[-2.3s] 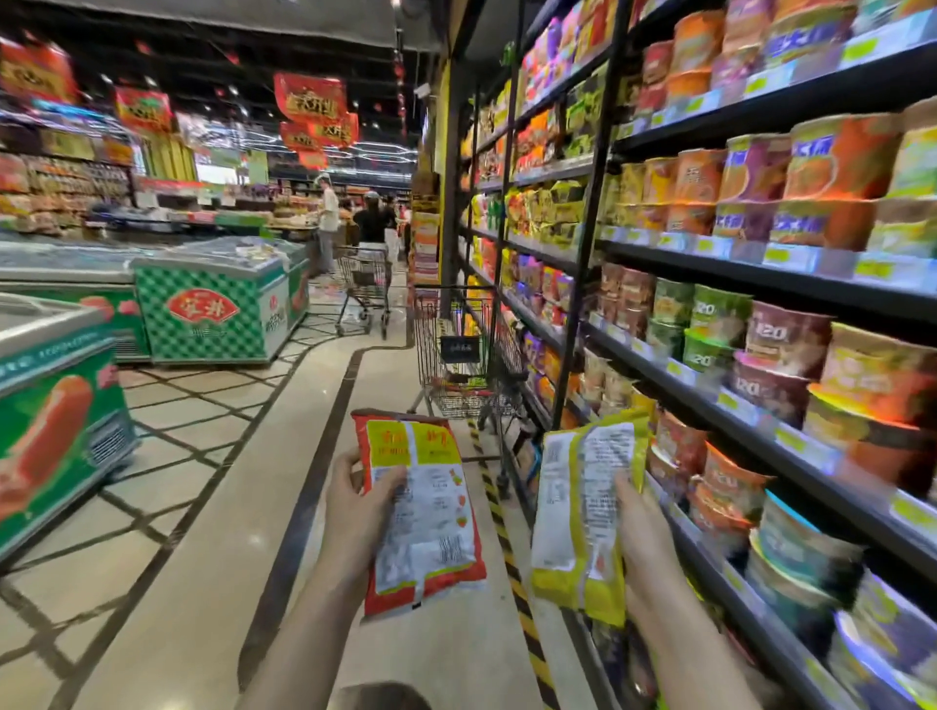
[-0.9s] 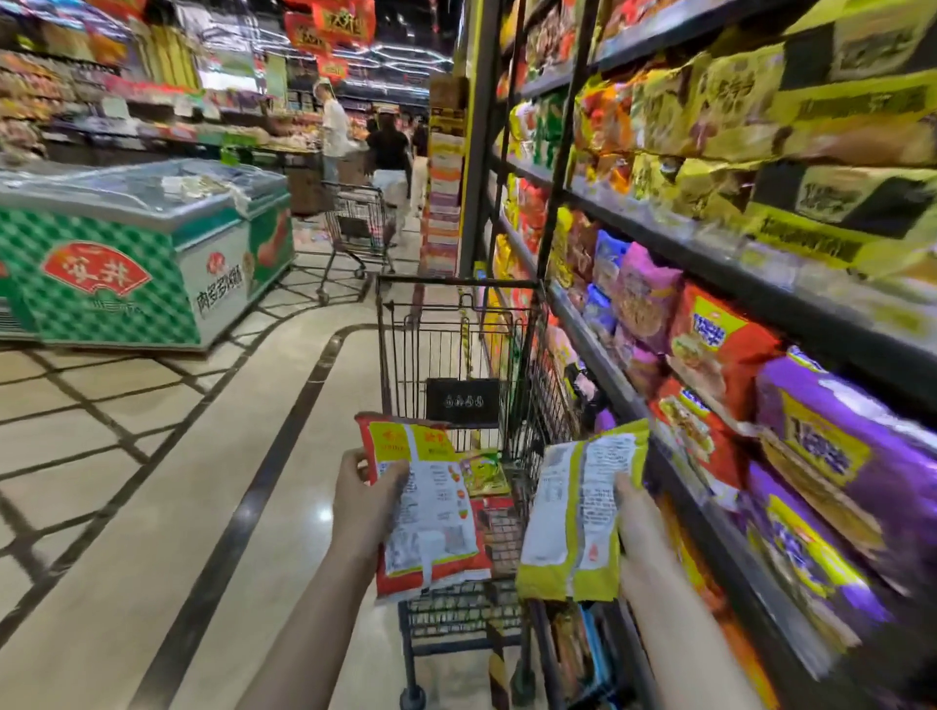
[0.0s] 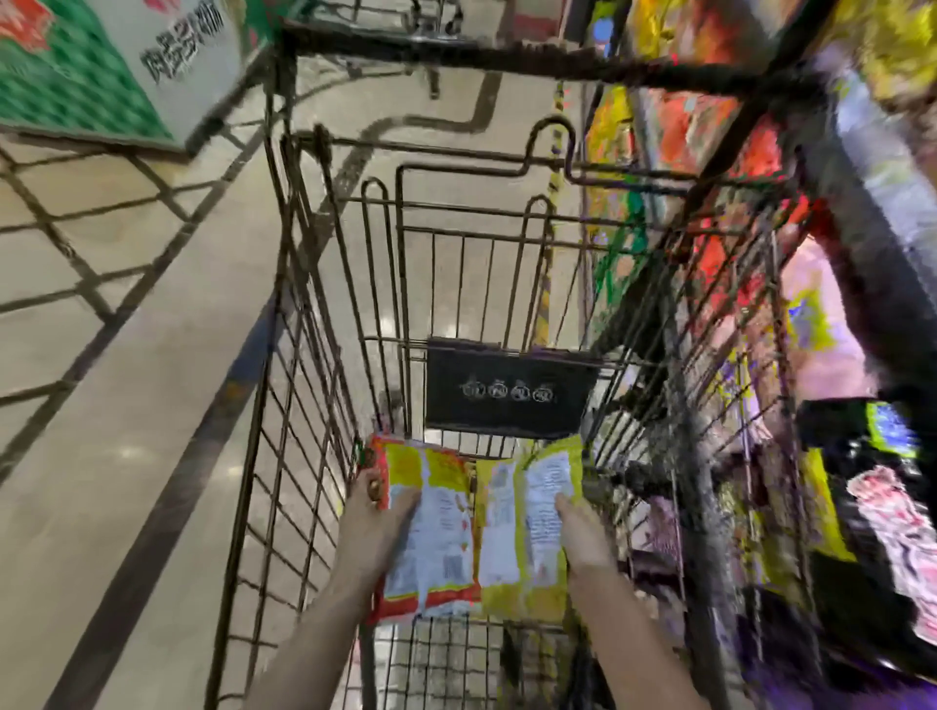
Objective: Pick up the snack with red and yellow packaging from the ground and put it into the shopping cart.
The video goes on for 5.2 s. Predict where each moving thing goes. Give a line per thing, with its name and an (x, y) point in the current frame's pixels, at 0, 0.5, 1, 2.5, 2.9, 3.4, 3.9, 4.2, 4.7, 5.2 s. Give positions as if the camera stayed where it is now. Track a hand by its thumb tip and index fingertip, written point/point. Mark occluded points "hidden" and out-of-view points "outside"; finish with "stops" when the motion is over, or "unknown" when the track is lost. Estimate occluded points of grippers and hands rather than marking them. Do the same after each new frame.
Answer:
left hand: (422, 485)/(405, 481) (393, 490)/(385, 473) (419, 479)/(414, 461) unknown
right hand: (555, 497)/(558, 499) (553, 503)/(554, 502) (563, 498)/(570, 484) unknown

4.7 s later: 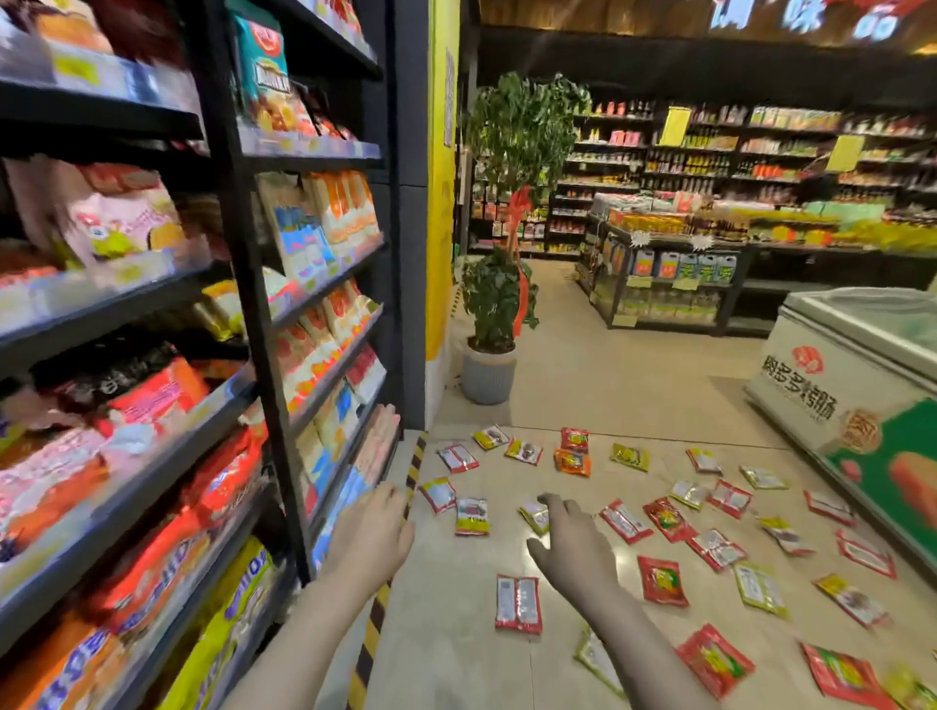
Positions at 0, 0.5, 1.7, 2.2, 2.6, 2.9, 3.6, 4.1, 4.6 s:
red and yellow snack packet with white back: (438, 493) (438, 493) (440, 491) (440, 486) (441, 477) (448, 431) (441, 303) (348, 388) hidden
white, yellow and red noodle packet with bowl picture: (471, 515) (471, 515) (470, 515) (472, 515) (481, 492) (492, 434) (498, 310) (424, 334) outside
left hand: (408, 540)/(401, 529) (434, 402)/(435, 403) (443, 481)/(422, 484) (440, 476)/(434, 476) (442, 471)/(438, 467) (449, 427)/(447, 422) (440, 302)/(434, 296) (335, 387)/(324, 373) unknown
right hand: (531, 532)/(538, 489) (499, 408)/(509, 396) (464, 506)/(483, 508) (471, 505)/(476, 508) (488, 483)/(487, 485) (497, 429)/(495, 431) (511, 295)/(499, 305) (433, 314)/(409, 326) outside

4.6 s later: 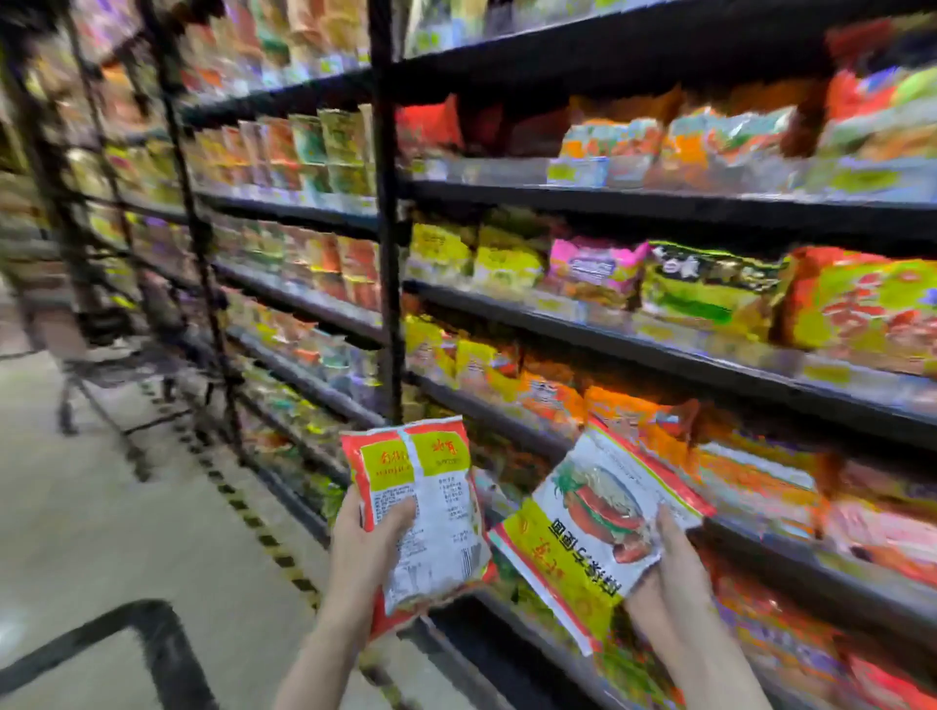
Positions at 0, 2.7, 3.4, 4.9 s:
red and yellow snack packet with white back: (420, 520) (93, 308) (120, 385) (90, 304)
white, yellow and red noodle packet with bowl picture: (597, 530) (139, 306) (155, 374) (110, 298)
left hand: (411, 505)/(408, 486) (89, 291)/(86, 297) (112, 360)/(105, 364) (121, 283)/(127, 280)
right hand: (653, 506)/(597, 482) (143, 293)/(135, 301) (145, 355)/(155, 369) (147, 282)/(152, 281)

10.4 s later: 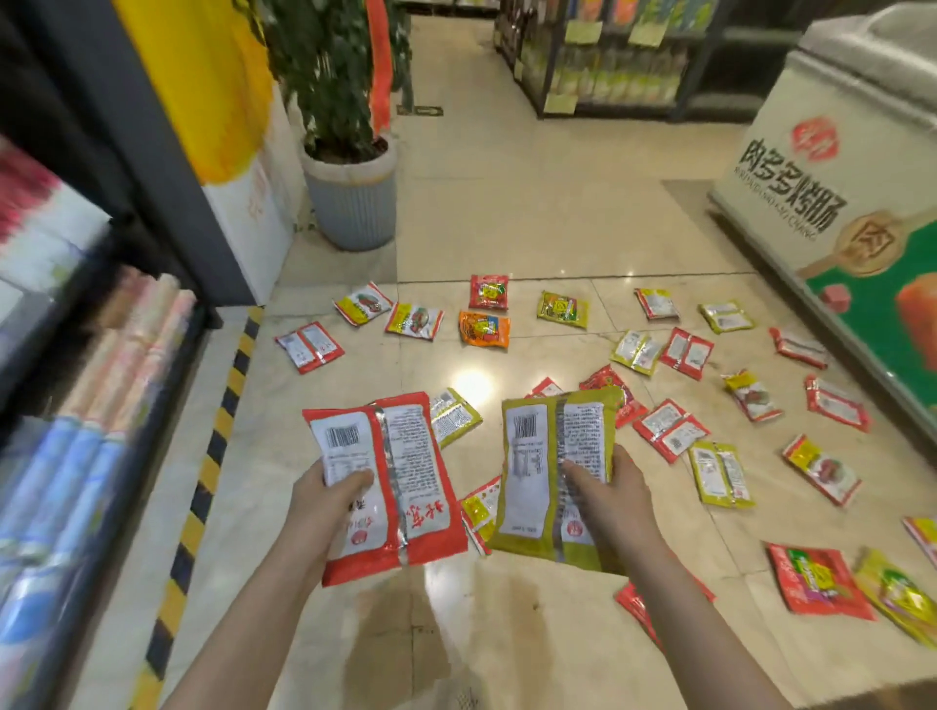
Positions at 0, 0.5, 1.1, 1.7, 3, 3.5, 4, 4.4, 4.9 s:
yellow-green snack packet: (556, 477) (437, 94) hidden hidden hidden hidden hidden hidden hidden

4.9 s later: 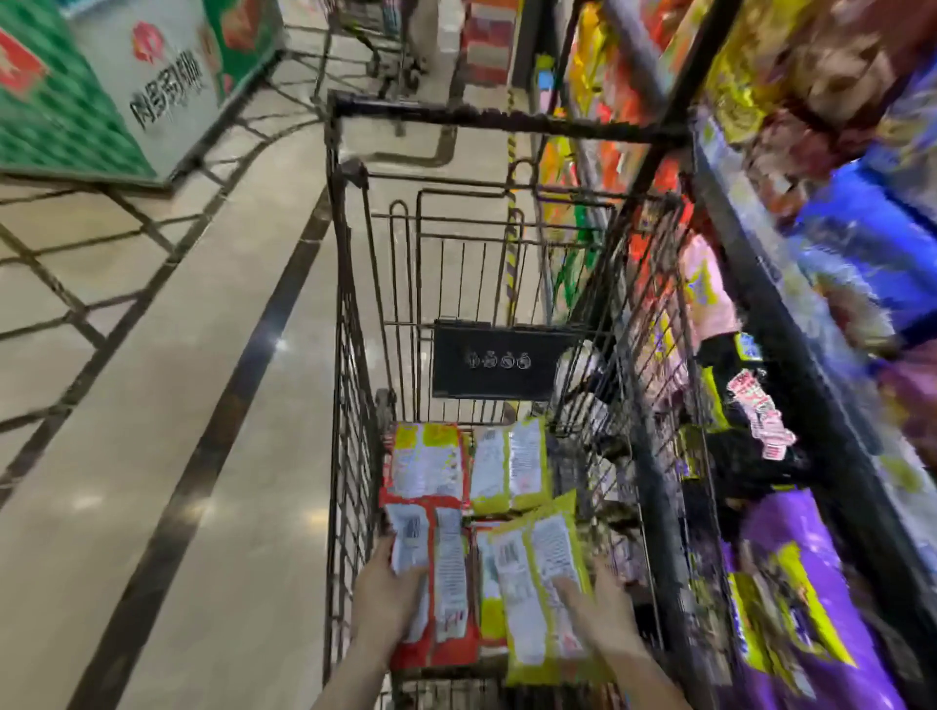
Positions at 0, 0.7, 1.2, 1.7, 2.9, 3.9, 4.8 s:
red snack packet: (430, 583) (430, 575) (447, 571) hidden hidden hidden hidden
yellow-green snack packet: (543, 593) (522, 581) (525, 568) hidden hidden hidden hidden
left hand: (427, 558)/(414, 542) (414, 560)/(405, 555) (430, 527)/(418, 533) (501, 431)/(502, 408) unknown
right hand: (556, 576)/(582, 561) (549, 577)/(563, 573) (572, 529)/(574, 527) (665, 541)/(685, 523) unknown

